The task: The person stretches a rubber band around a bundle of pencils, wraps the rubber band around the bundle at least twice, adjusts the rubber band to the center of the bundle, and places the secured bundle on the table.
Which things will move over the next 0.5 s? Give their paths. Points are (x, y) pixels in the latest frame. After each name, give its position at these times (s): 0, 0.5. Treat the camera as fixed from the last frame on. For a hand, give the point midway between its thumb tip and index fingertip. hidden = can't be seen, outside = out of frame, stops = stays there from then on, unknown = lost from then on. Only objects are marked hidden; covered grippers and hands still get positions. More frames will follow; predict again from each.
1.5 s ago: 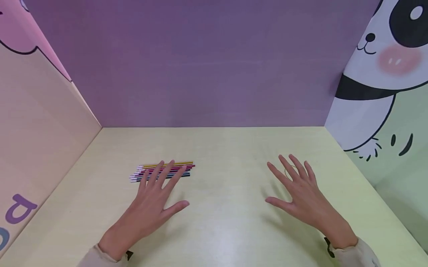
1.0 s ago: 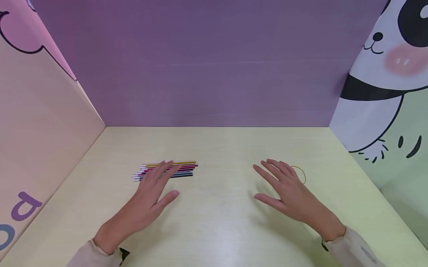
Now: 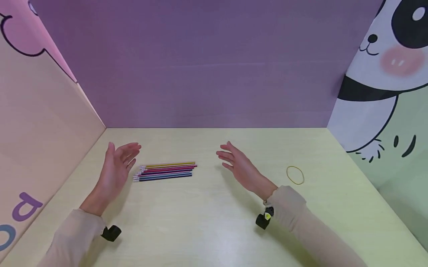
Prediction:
right hand: (217, 145) (205, 144)

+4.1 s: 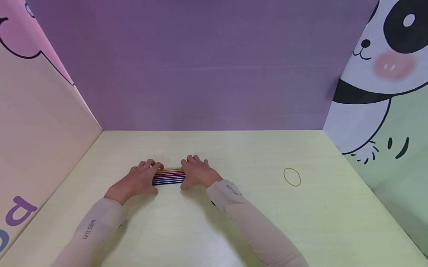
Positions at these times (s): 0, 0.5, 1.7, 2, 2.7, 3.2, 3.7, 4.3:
bundle of colored pencils: (168, 176) (167, 177) (168, 179) (171, 179) (175, 178) (181, 180) (192, 176) (206, 183)
left hand: (156, 177) (155, 177) (155, 180) (158, 178) (164, 182) (176, 177) (188, 179) (222, 185)
right hand: (179, 175) (178, 175) (179, 182) (181, 184) (186, 182) (194, 186) (193, 175) (200, 144)

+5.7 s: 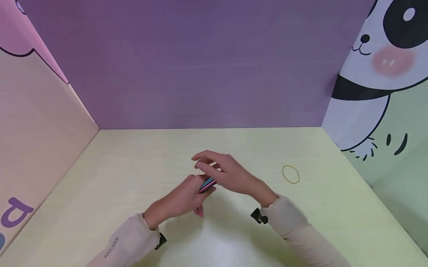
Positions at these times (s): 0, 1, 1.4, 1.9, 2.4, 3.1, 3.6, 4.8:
bundle of colored pencils: (203, 188) (206, 186) (208, 186) (201, 180) (199, 183) (198, 183) (199, 185) (200, 187)
yellow rubber band: (290, 174) (290, 174) (290, 174) (290, 174) (290, 174) (290, 174) (291, 175) (278, 161)
left hand: (212, 186) (211, 183) (207, 185) (214, 175) (213, 174) (212, 172) (214, 174) (215, 177)
right hand: (191, 163) (210, 152) (206, 160) (245, 143) (268, 147) (283, 164) (288, 168) (269, 146)

